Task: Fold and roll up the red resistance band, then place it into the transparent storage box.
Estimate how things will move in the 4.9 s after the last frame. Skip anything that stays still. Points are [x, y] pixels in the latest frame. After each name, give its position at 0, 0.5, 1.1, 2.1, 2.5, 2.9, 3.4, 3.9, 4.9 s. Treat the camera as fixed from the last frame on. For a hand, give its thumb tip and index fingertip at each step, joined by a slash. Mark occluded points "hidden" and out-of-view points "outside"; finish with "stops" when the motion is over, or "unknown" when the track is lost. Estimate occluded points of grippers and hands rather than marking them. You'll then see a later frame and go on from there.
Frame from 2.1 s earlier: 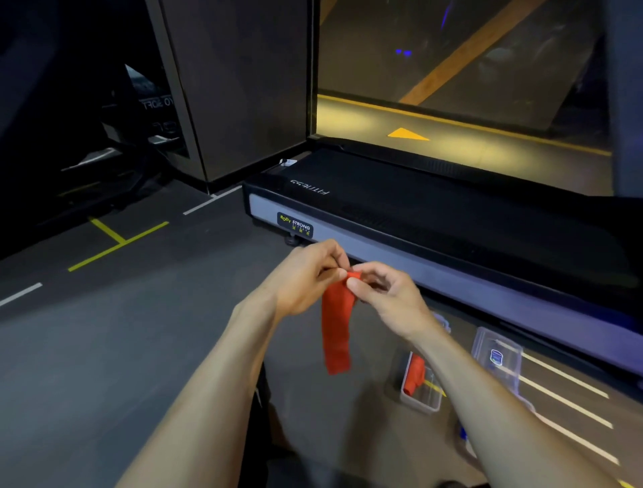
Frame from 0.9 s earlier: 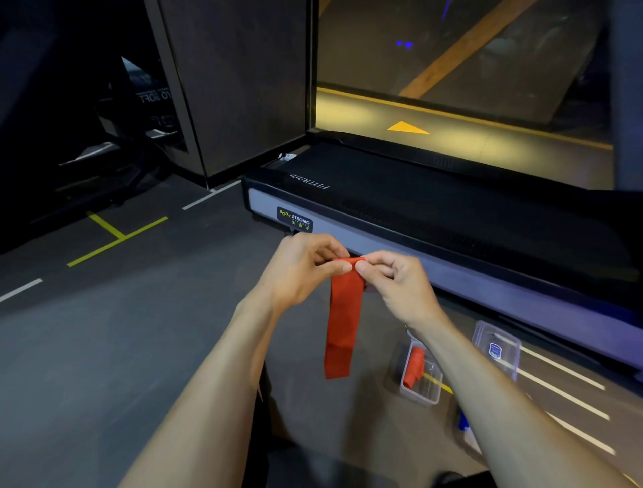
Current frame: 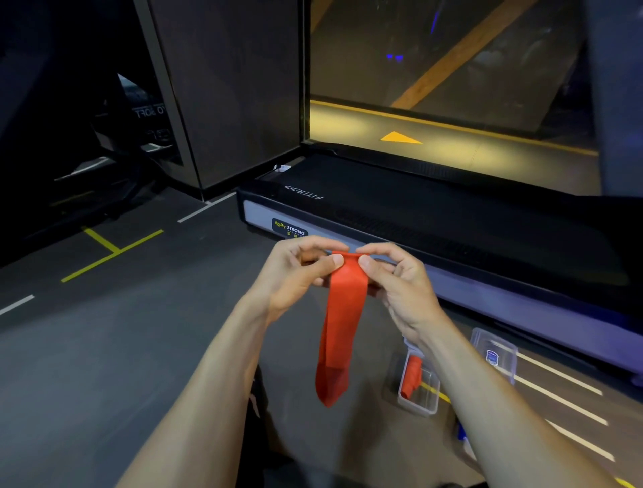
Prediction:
left hand: [339, 259]/[346, 251] [342, 273]/[350, 265] [345, 273]/[351, 262] [345, 272]/[348, 265] [343, 277]/[351, 269] [344, 280]/[352, 265] [345, 272]/[347, 267] stops
right hand: [360, 260]/[357, 254] [359, 268]/[359, 268] [360, 269]/[358, 256] [357, 273]/[356, 267] [358, 279]/[357, 268] [359, 278]/[361, 263] [358, 279]/[358, 264] [356, 277]/[354, 270] [362, 269]/[361, 264]

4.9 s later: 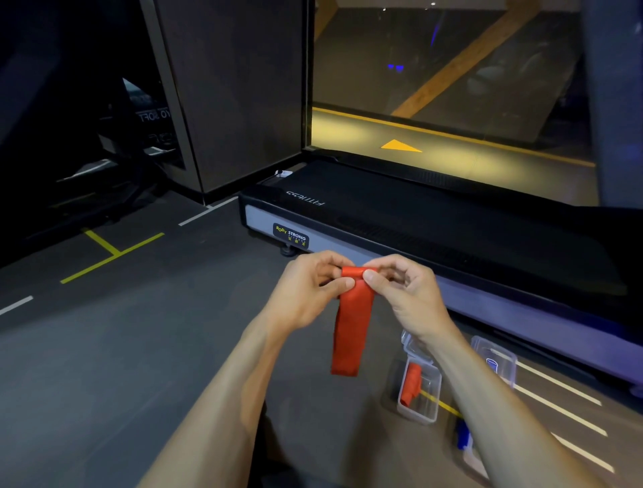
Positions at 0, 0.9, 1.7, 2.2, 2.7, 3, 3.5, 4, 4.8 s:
red resistance band: [352, 320] [356, 315] [358, 315] [348, 313] [352, 317] [351, 307] [345, 310] [353, 311] [352, 310]

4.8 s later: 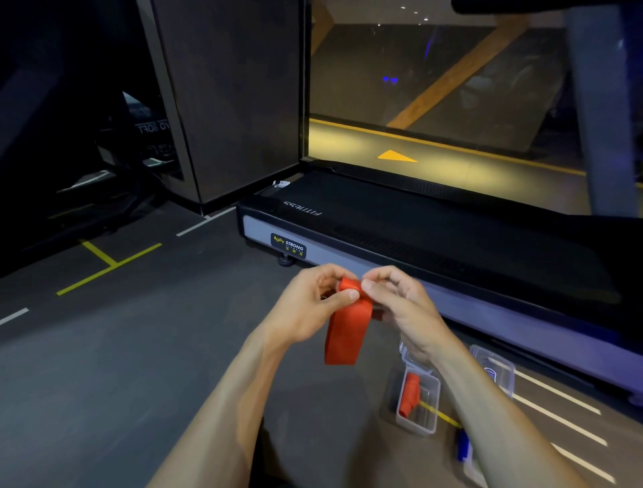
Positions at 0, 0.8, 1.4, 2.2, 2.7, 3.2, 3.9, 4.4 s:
left hand: [355, 295]/[355, 284] [360, 295]/[368, 299] [358, 288]/[369, 307] [357, 295]/[357, 311] [361, 301]/[355, 317] [359, 310]/[342, 327] [355, 306]/[342, 325] [357, 299]/[343, 317]
right hand: [360, 285]/[361, 284] [367, 288]/[378, 287] [365, 289]/[381, 289] [360, 301]/[369, 284] [367, 301]/[363, 287] [363, 314]/[366, 309] [364, 312]/[370, 304] [362, 305]/[350, 308]

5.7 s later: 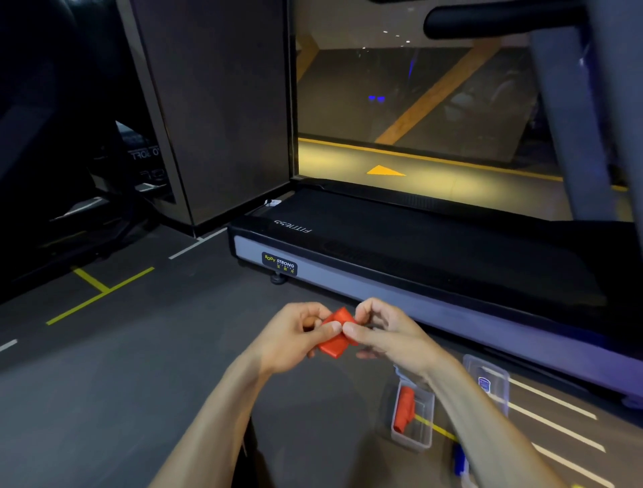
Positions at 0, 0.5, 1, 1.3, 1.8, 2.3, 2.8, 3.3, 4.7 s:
red resistance band: [338, 332] [380, 325] [434, 311] [449, 292] [456, 328] [429, 395] [420, 406] [411, 416] [419, 414]
small clear lid with locking flaps: [409, 375] [409, 375] [409, 375] [409, 375] [409, 375] [409, 375] [409, 375] [409, 375] [412, 405]
left hand: [339, 324]/[336, 332] [370, 330]/[368, 340] [432, 297]/[421, 324] [442, 293]/[443, 309] [454, 336]/[456, 344] [405, 396]/[411, 394] [399, 403]/[397, 400] [400, 402]/[399, 399] [393, 395]/[397, 391]
right hand: [343, 331]/[356, 323] [377, 342]/[389, 324] [438, 319]/[442, 312] [458, 296]/[460, 290] [461, 323]/[463, 329] [427, 381]/[433, 395] [422, 393]/[421, 385] [425, 397]/[424, 390] [438, 413]/[436, 407]

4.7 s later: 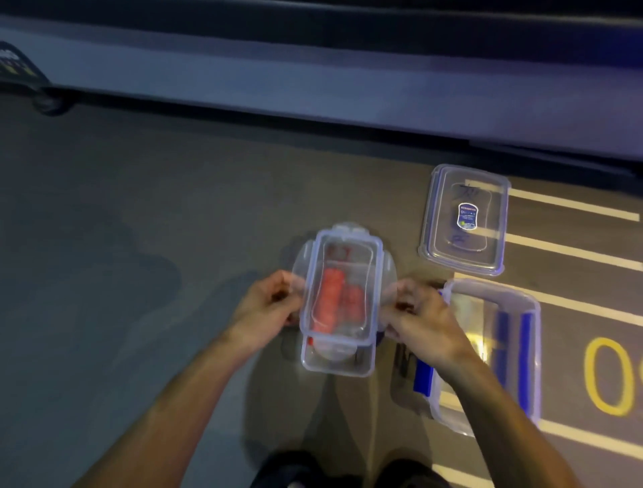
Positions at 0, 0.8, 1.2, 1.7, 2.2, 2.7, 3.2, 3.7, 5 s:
small clear lid with locking flaps: [344, 287] [342, 313] [338, 316] stops
large clear lid with blue label: [467, 218] [467, 218] [467, 218] [467, 218] [467, 218] [467, 218] [467, 218] [467, 218] [499, 242]
left hand: [298, 300]/[304, 295] [300, 311]/[306, 321] [299, 316]/[300, 328] [306, 317]/[307, 315] [304, 315]/[309, 311] [303, 321]/[313, 268] [303, 314]/[342, 270] [310, 309]/[344, 262] [441, 281]/[437, 263]
right hand: [385, 319]/[382, 307] [384, 316]/[383, 316] [379, 321]/[379, 327] [379, 330]/[379, 318] [371, 318]/[361, 310] [386, 331]/[365, 334] [322, 393]/[371, 308] [333, 380]/[376, 302] [542, 313]/[559, 288]

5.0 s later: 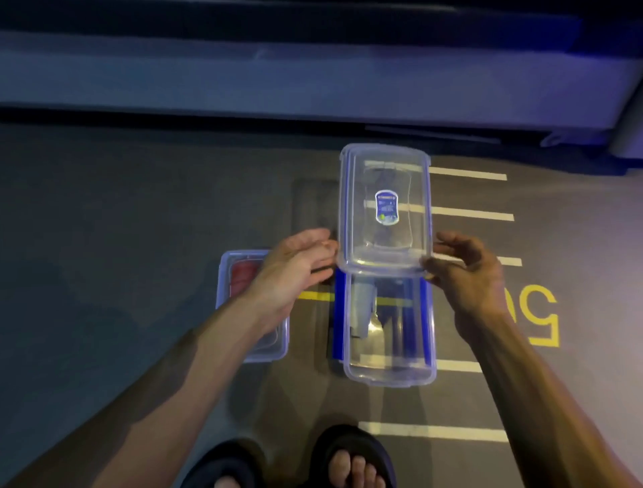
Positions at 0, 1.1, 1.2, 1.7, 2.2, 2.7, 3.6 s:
red resistance band: [270, 290] [270, 290] [270, 290] [270, 290] [270, 290] [270, 290] [304, 225]
small transparent storage box: [251, 307] [251, 307] [251, 307] [251, 307] [251, 307] [253, 308] [292, 235]
small clear lid with locking flaps: [249, 302] [249, 302] [249, 302] [249, 302] [249, 302] [253, 303] [292, 230]
large transparent box with blue clips: [387, 322] [387, 322] [387, 322] [391, 319] [391, 319] [390, 319] [370, 240]
large clear lid with blue label: [386, 209] [390, 314] [391, 314] [391, 314] [391, 314] [391, 313] [370, 232]
left hand: [331, 249]/[330, 234] [366, 346]/[343, 317] [368, 347]/[348, 313] [360, 341]/[350, 314] [352, 334]/[352, 307] [222, 340]/[225, 315] [260, 258]/[261, 234]
right hand: [422, 263]/[433, 240] [423, 334]/[428, 324] [424, 337]/[427, 320] [425, 330]/[432, 324] [429, 331]/[430, 327] [431, 346]/[427, 329] [405, 259]/[406, 247]

